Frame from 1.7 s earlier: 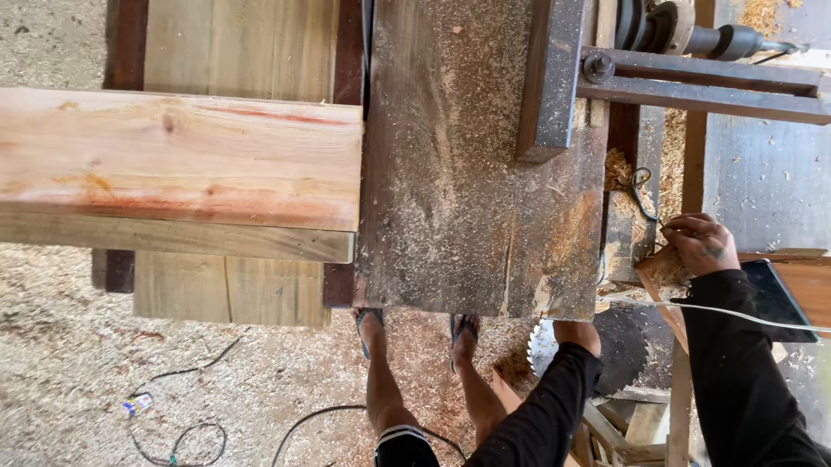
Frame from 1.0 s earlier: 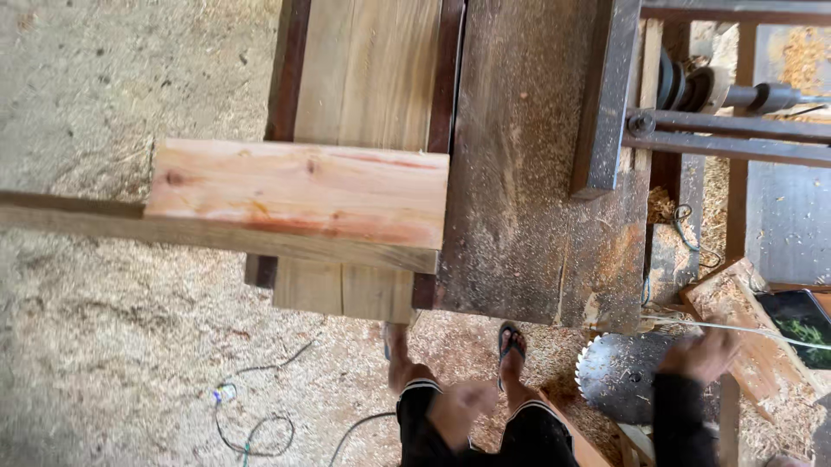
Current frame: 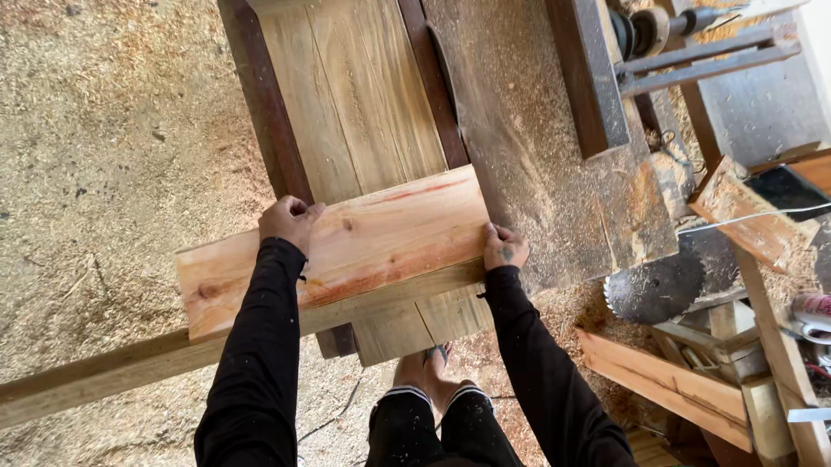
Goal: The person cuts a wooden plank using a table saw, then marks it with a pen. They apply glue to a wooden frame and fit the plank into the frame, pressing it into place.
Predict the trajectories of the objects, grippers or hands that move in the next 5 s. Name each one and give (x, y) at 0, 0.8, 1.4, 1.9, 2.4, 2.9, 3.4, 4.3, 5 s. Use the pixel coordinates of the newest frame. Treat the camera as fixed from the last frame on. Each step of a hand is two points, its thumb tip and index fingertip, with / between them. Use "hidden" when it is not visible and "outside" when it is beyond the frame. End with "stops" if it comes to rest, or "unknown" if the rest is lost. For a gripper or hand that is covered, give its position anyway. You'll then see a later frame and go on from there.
short reddish wooden plank: (335, 250) (338, 250) (330, 217) (323, 210) (321, 201) (314, 183) (305, 159) (296, 133) (362, 216)
wooden saw sled with long fence: (366, 149) (364, 162) (352, 122) (348, 116) (340, 105) (337, 82) (323, 53) (302, 26) (297, 124)
left hand: (324, 208)/(304, 215) (321, 210)/(300, 216) (312, 170)/(279, 168) (332, 160)/(332, 158) (336, 149)/(335, 146) (331, 131)/(329, 129) (324, 106)/(322, 103) (311, 76)/(310, 77) (390, 192)/(364, 180)
right hand: (488, 226)/(495, 227) (412, 278)/(420, 262) (392, 234)/(396, 222) (393, 230)/(394, 216) (391, 220)/(390, 204) (386, 201)/(387, 185) (379, 175)/(378, 160) (369, 147)/(367, 132) (393, 271)/(395, 255)

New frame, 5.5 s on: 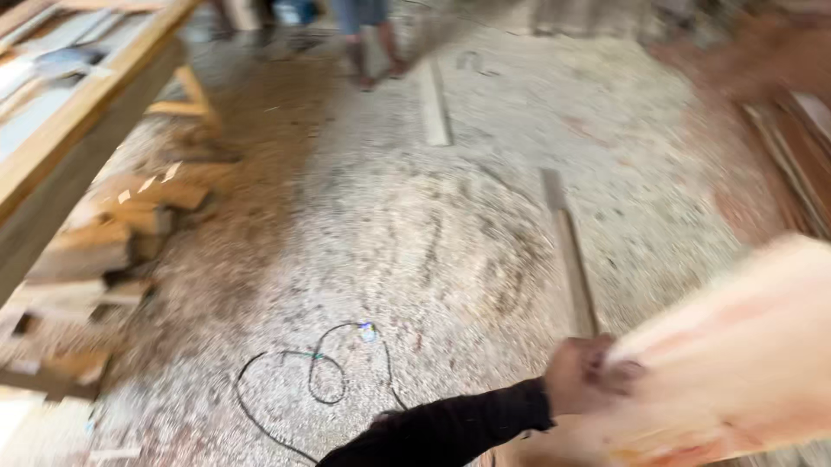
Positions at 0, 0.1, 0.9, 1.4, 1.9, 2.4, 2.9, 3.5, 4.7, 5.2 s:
short reddish wooden plank: (701, 376) (588, 297) (211, 221) (182, 204) (112, 142) outside outside stops
blue pen: hidden hidden outside outside outside outside outside outside (7, 107) (22, 128)
left hand: (622, 372)/(625, 372) (497, 318)/(498, 316) (51, 219)/(65, 215) outside outside outside outside outside (19, 120)/(21, 123) (33, 142)/(31, 144)
right hand: (561, 436)/(566, 437) (527, 395)/(532, 397) (290, 203)/(304, 214) (208, 166)/(226, 178) (128, 119)/(139, 130) (35, 135)/(55, 144) (2, 122)/(22, 124) (38, 152)/(32, 145) (34, 152)/(30, 145) (32, 149)/(28, 141)

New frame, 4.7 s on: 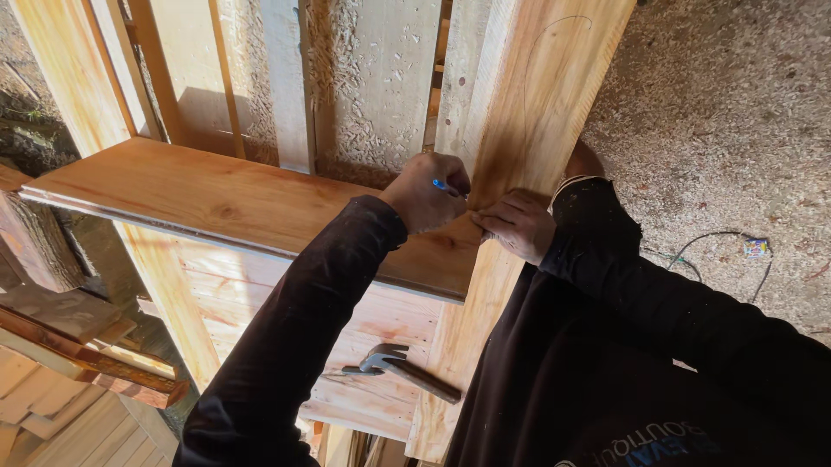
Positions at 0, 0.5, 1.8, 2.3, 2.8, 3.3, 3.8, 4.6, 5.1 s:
short reddish wooden plank: (260, 211) (267, 220) (267, 221) (273, 234) (301, 237) (472, 292) outside outside outside
blue pen: (448, 189) (447, 177) (447, 183) (288, 344) (367, 327) (285, 385) hidden hidden hidden
left hand: (464, 197)/(461, 190) (468, 197)/(458, 192) (468, 196)/(459, 194) (273, 301)/(265, 297) (344, 306)/(354, 287) (296, 363)/(287, 378) outside outside outside
right hand: (487, 232)/(477, 218) (486, 232)/(478, 219) (484, 231)/(478, 219) (492, 226)/(471, 218) (468, 238)/(457, 229) (607, 406)/(603, 338) outside outside outside

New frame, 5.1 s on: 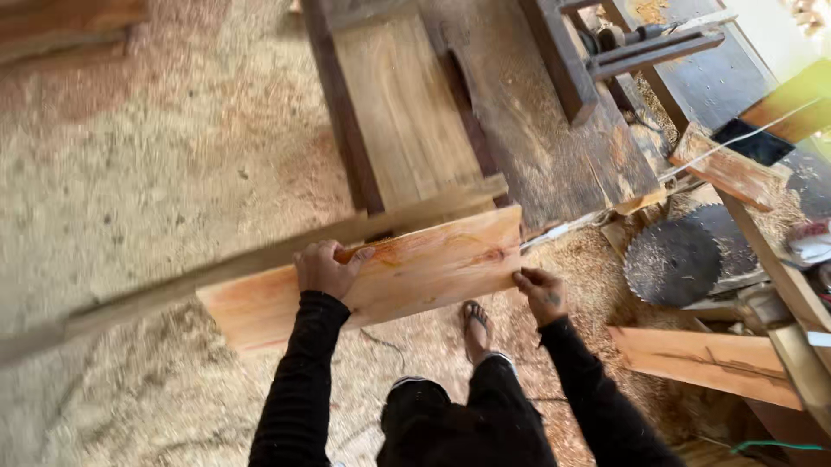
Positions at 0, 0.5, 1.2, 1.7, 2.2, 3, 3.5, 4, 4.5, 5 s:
short reddish wooden plank: (370, 279) (380, 170) (390, 178) (390, 177) (392, 172) (397, 157) (393, 156) (395, 152) (392, 161) (397, 160)
wooden saw sled with long fence: (405, 123) (405, 123) (405, 123) (405, 123) (405, 123) (400, 111) (397, 111) (400, 102) stops
left hand: (372, 250)/(341, 257) (384, 133)/(361, 148) (391, 148)/(372, 151) (395, 147)/(374, 154) (394, 149)/(374, 154) (393, 140)/(373, 145) stops
right hand: (518, 274)/(518, 269) (504, 163)/(506, 163) (503, 175)/(503, 179) (503, 173)/(501, 177) (504, 166)/(506, 166) (435, 172)/(438, 169) (434, 170)/(436, 164) (441, 169)/(442, 163) (497, 157)/(498, 158) (449, 177)/(452, 166)

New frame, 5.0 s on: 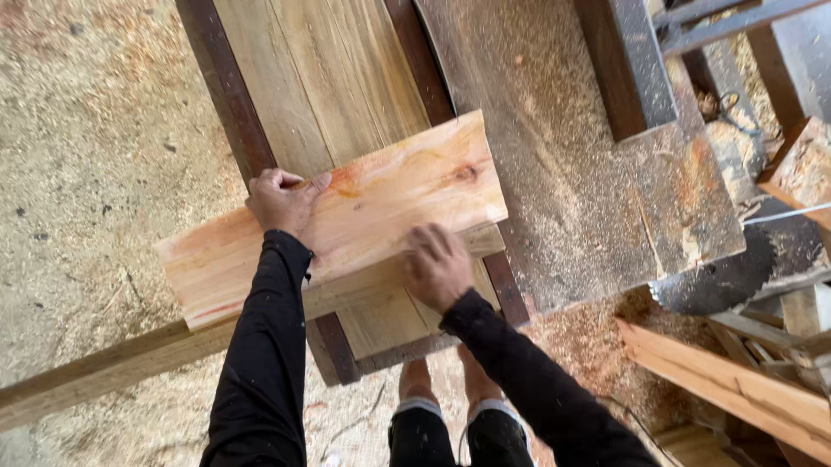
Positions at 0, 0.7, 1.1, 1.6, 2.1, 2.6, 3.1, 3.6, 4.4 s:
short reddish wooden plank: (338, 221) (331, 211) (330, 209) (312, 198) (289, 170) (276, 138) (287, 161) (316, 275) (315, 311)
wooden saw sled with long fence: (338, 126) (332, 123) (330, 122) (330, 99) (321, 63) (315, 36) (329, 59) (365, 158) (365, 158)
left hand: (329, 179)/(298, 191) (326, 173)/(296, 184) (325, 171)/(296, 182) (318, 153)/(289, 164) (305, 117)/(275, 130) (295, 81)/(263, 95) (308, 115)/(276, 126) (330, 248)/(290, 235) (358, 312)/(307, 327)
right hand: (421, 245)/(424, 230) (396, 242)/(397, 231) (395, 241)/(397, 230) (386, 220)/(387, 212) (372, 184)/(370, 177) (360, 150)/(359, 142) (378, 188)/(376, 177) (553, 308)/(550, 299) (750, 207)/(732, 220)

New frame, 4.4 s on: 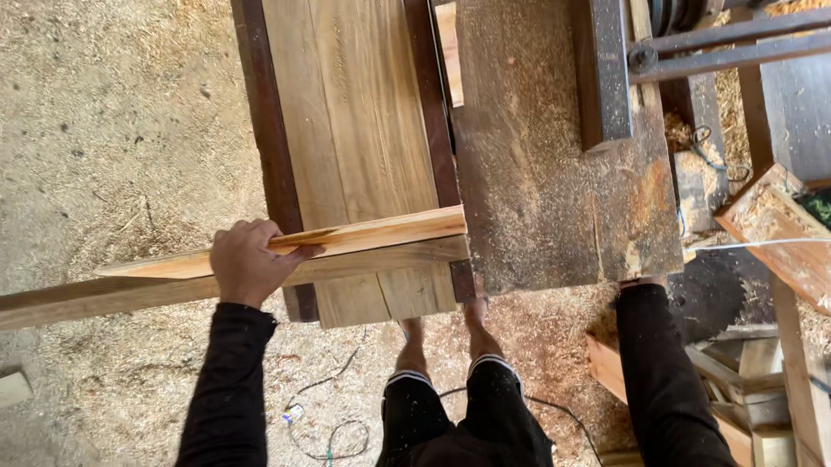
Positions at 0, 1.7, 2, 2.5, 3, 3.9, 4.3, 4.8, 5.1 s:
short reddish wooden plank: (286, 244) (287, 274) (254, 337) outside outside outside outside outside outside
left hand: (322, 254)/(277, 256) (307, 281)/(296, 272) (223, 380)/(204, 379) outside outside outside outside outside outside
right hand: (705, 249)/(686, 256) outside (522, 230)/(503, 202) outside outside outside outside outside outside

